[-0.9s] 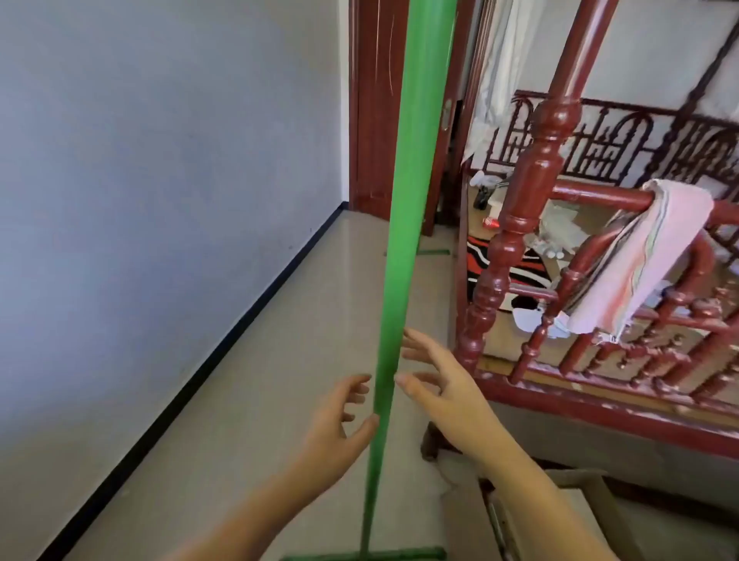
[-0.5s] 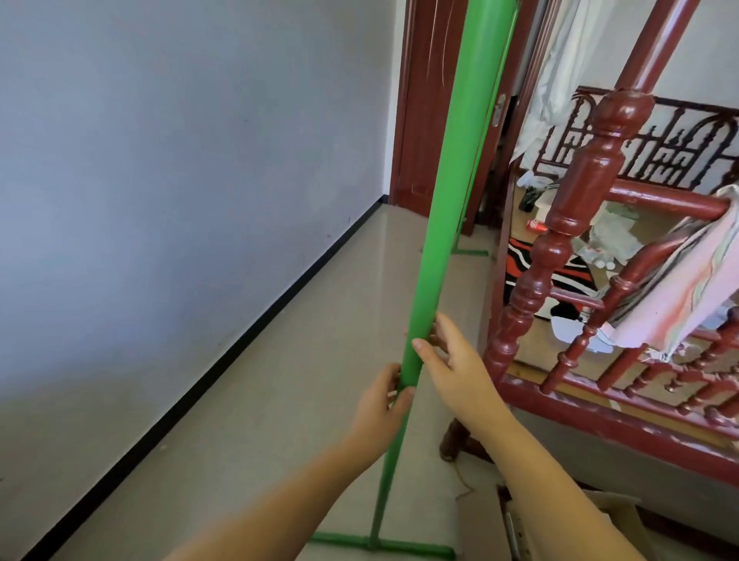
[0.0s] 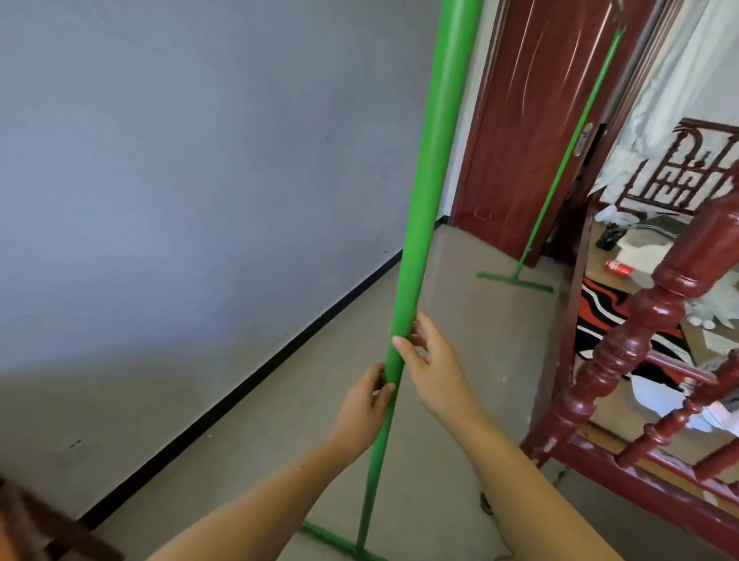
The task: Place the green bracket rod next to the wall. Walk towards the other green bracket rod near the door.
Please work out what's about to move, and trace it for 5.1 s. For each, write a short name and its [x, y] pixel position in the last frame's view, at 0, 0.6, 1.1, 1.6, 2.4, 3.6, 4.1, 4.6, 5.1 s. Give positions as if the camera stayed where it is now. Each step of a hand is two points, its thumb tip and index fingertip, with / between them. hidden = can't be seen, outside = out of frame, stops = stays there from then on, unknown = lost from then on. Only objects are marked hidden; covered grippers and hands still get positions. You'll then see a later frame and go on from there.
green pipe clothes rack: [409, 289] [235, 207] [141, 193] [97, 195] [545, 191] stops
left hand: [393, 383]/[396, 374] [249, 280]/[248, 282] [168, 259]/[169, 264] [134, 272]/[136, 271] [124, 297]/[127, 275] [414, 306]/[424, 282] [450, 230]/[456, 217] [506, 201]/[511, 190] [524, 177]/[528, 168]
right hand: [391, 338]/[390, 326] [225, 238]/[227, 227] [135, 219]/[141, 208] [97, 233]/[103, 223] [203, 290]/[212, 265] [500, 344]/[510, 321] [513, 252]/[526, 238] [558, 214]/[566, 204] [567, 198]/[574, 194]

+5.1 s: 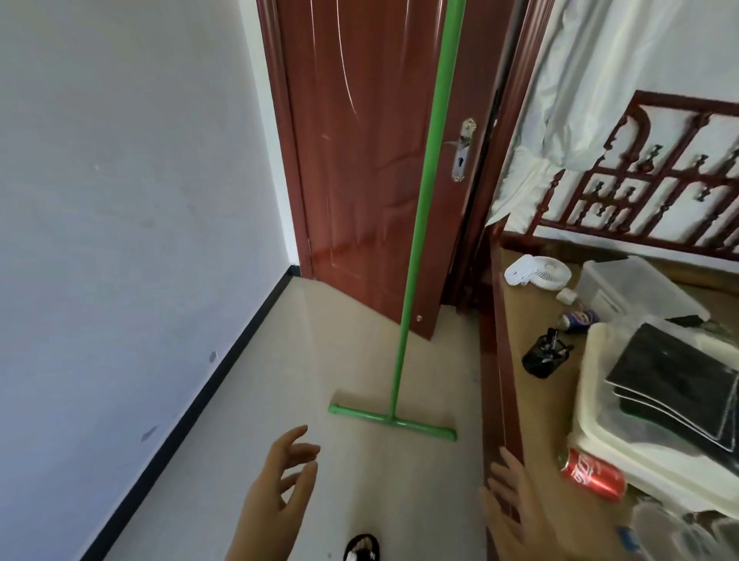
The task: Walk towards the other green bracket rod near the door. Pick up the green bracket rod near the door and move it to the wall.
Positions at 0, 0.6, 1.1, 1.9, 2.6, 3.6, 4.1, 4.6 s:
green pipe clothes rack: [423, 214] [423, 214] [398, 125] [226, 94] [139, 92] [127, 14] stops
left hand: [312, 463]/[314, 434] [381, 248]/[390, 223] [424, 158]/[423, 157] [255, 121]/[253, 118] [194, 121]/[185, 118] [198, 151]/[204, 141] [210, 153]/[217, 139] [205, 154]/[210, 146]
right hand: [475, 496]/[490, 445] [460, 249]/[466, 228] [406, 211]/[397, 214] [258, 176]/[255, 175] [210, 173]/[200, 176] [204, 23]/[194, 45] [209, 37]/[209, 60] [210, 33]/[210, 56]

